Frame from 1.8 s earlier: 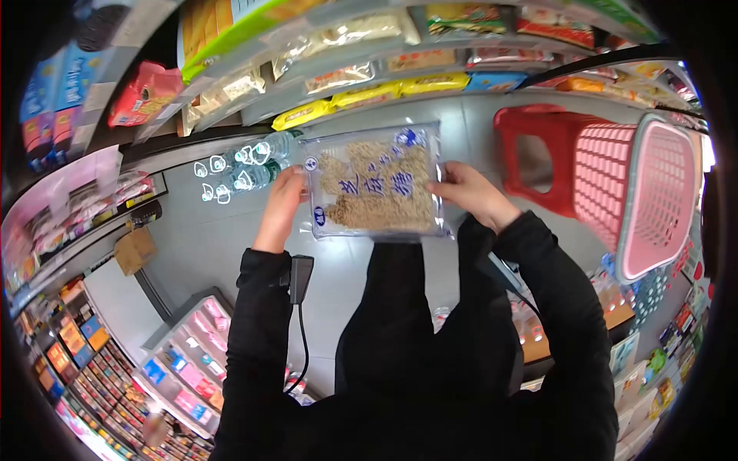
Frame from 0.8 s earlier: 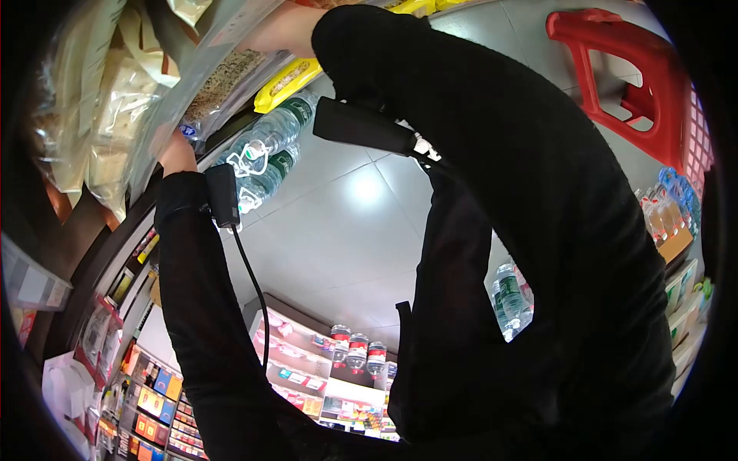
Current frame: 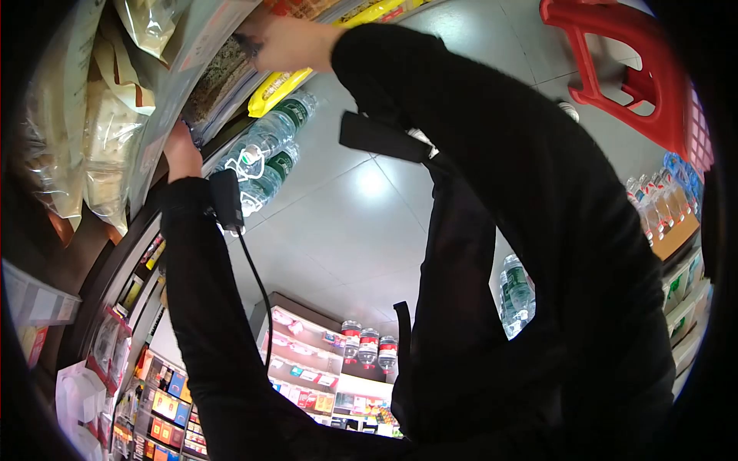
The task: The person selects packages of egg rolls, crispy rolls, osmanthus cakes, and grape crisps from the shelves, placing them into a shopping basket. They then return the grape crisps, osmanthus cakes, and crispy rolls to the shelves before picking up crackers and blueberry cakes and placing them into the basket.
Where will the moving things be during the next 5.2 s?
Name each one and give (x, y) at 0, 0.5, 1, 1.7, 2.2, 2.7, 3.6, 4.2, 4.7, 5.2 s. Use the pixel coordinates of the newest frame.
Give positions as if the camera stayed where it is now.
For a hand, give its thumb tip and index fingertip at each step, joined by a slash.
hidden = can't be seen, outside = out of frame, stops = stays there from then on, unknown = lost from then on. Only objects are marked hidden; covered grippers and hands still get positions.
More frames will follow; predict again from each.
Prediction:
clear bag of sesame candy: (217, 81) (294, 13) (294, 13) hidden hidden hidden hidden hidden hidden hidden
left hand: (175, 114)/(170, 109) (481, 212)/(469, 185) unknown
right hand: (260, 66)/(247, 47) (569, 233)/(560, 212) unknown

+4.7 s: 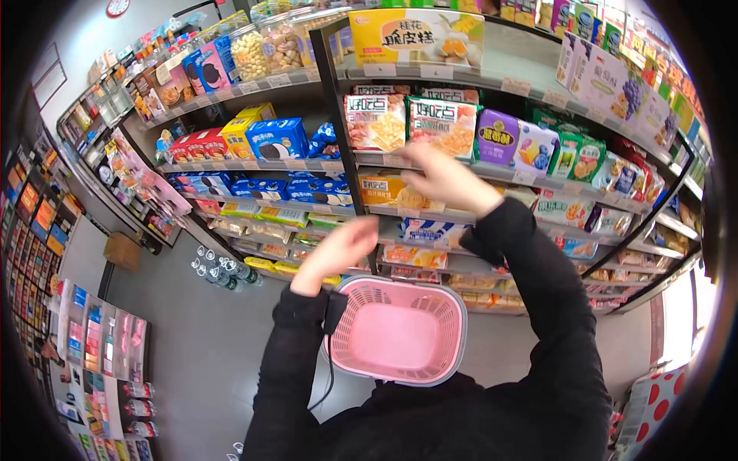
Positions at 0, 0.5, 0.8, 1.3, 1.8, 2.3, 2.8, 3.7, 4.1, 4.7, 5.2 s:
red-edged cracker pack: (376, 122) (373, 123) (371, 126) (369, 128) (372, 125) (378, 112) (390, 115) (388, 214) (387, 339) (379, 330) (375, 324)
left hand: (376, 241)/(375, 223) (385, 148)/(385, 149) (383, 143)/(383, 143) (385, 142)/(384, 144) (386, 148)/(381, 136) (374, 142)/(349, 119) (376, 134)/(350, 102) (365, 201)/(362, 190) (363, 321)/(368, 324) (364, 332)/(363, 333) (361, 332)/(360, 333)
right hand: (410, 178)/(398, 155) (380, 105)/(383, 96) (376, 111)/(380, 100) (390, 117)/(389, 103) (396, 116)/(391, 93) (408, 107)/(407, 84) (432, 110)/(420, 88) (425, 190)/(419, 170) (404, 320)/(402, 321) (387, 317)/(387, 316) (392, 329)/(396, 328)

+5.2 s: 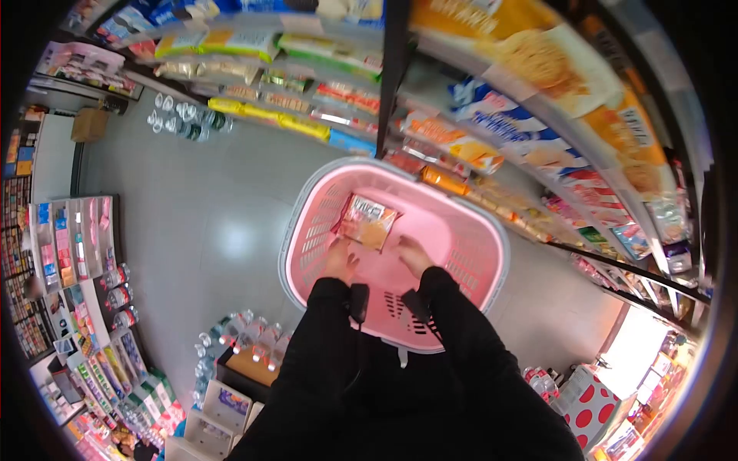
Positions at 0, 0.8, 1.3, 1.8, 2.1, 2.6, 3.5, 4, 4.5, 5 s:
green-edged cracker pack: hidden hidden hidden (370, 265) (365, 238) (368, 220) stops
purple blueberry cake pack: hidden hidden hidden hidden hidden hidden hidden hidden (369, 280) (361, 266)

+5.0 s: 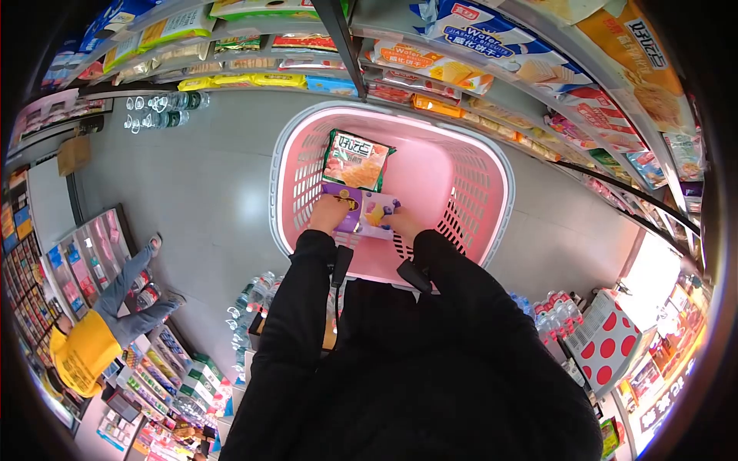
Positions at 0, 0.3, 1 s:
purple blueberry cake pack: (359, 212) (358, 209) (378, 246)
left hand: (346, 205)/(335, 204) (348, 203)/(331, 200) (396, 277)/(390, 250)
right hand: (380, 222)/(384, 217) (377, 222)/(379, 215) (466, 289)/(458, 266)

